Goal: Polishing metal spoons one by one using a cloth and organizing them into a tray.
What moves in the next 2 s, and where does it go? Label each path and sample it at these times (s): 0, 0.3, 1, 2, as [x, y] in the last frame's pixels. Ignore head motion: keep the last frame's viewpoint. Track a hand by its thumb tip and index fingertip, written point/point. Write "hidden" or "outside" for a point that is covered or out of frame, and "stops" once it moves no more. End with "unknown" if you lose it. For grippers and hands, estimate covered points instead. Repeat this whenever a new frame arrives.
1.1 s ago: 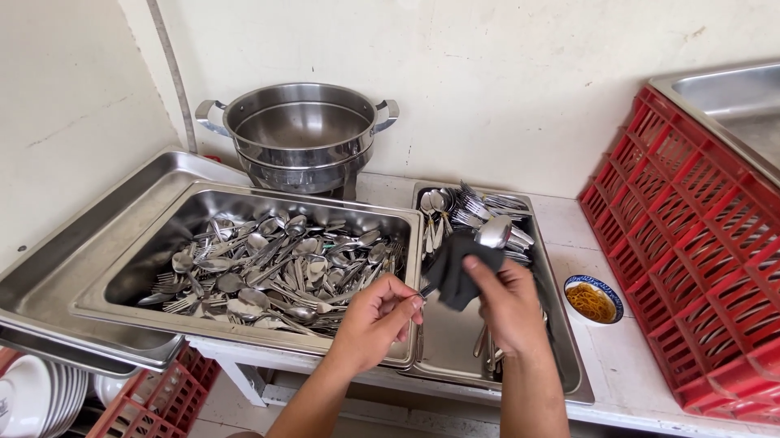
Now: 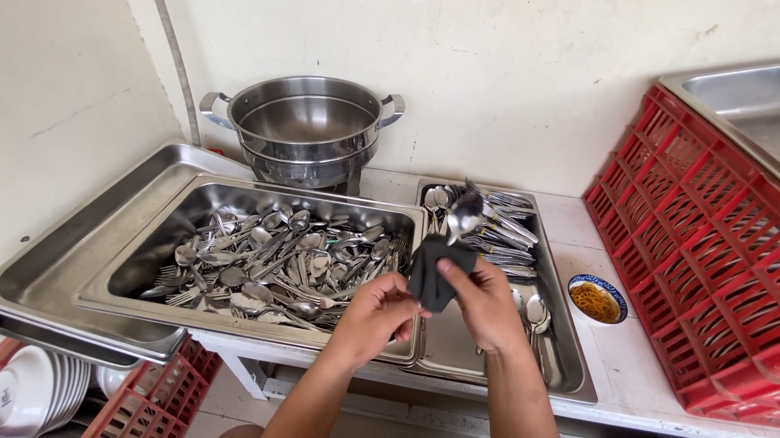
metal spoon: [447, 247] [458, 271] [451, 258] [450, 255]
black polishing cloth: [438, 270] [482, 242] [450, 267] [451, 272]
left hand: [420, 309]/[418, 307] [435, 321]/[430, 322] [428, 317]/[436, 305] [428, 316]/[433, 307]
right hand: [444, 267]/[432, 263] [487, 245]/[489, 230] [450, 252]/[451, 262] [450, 257]/[452, 269]

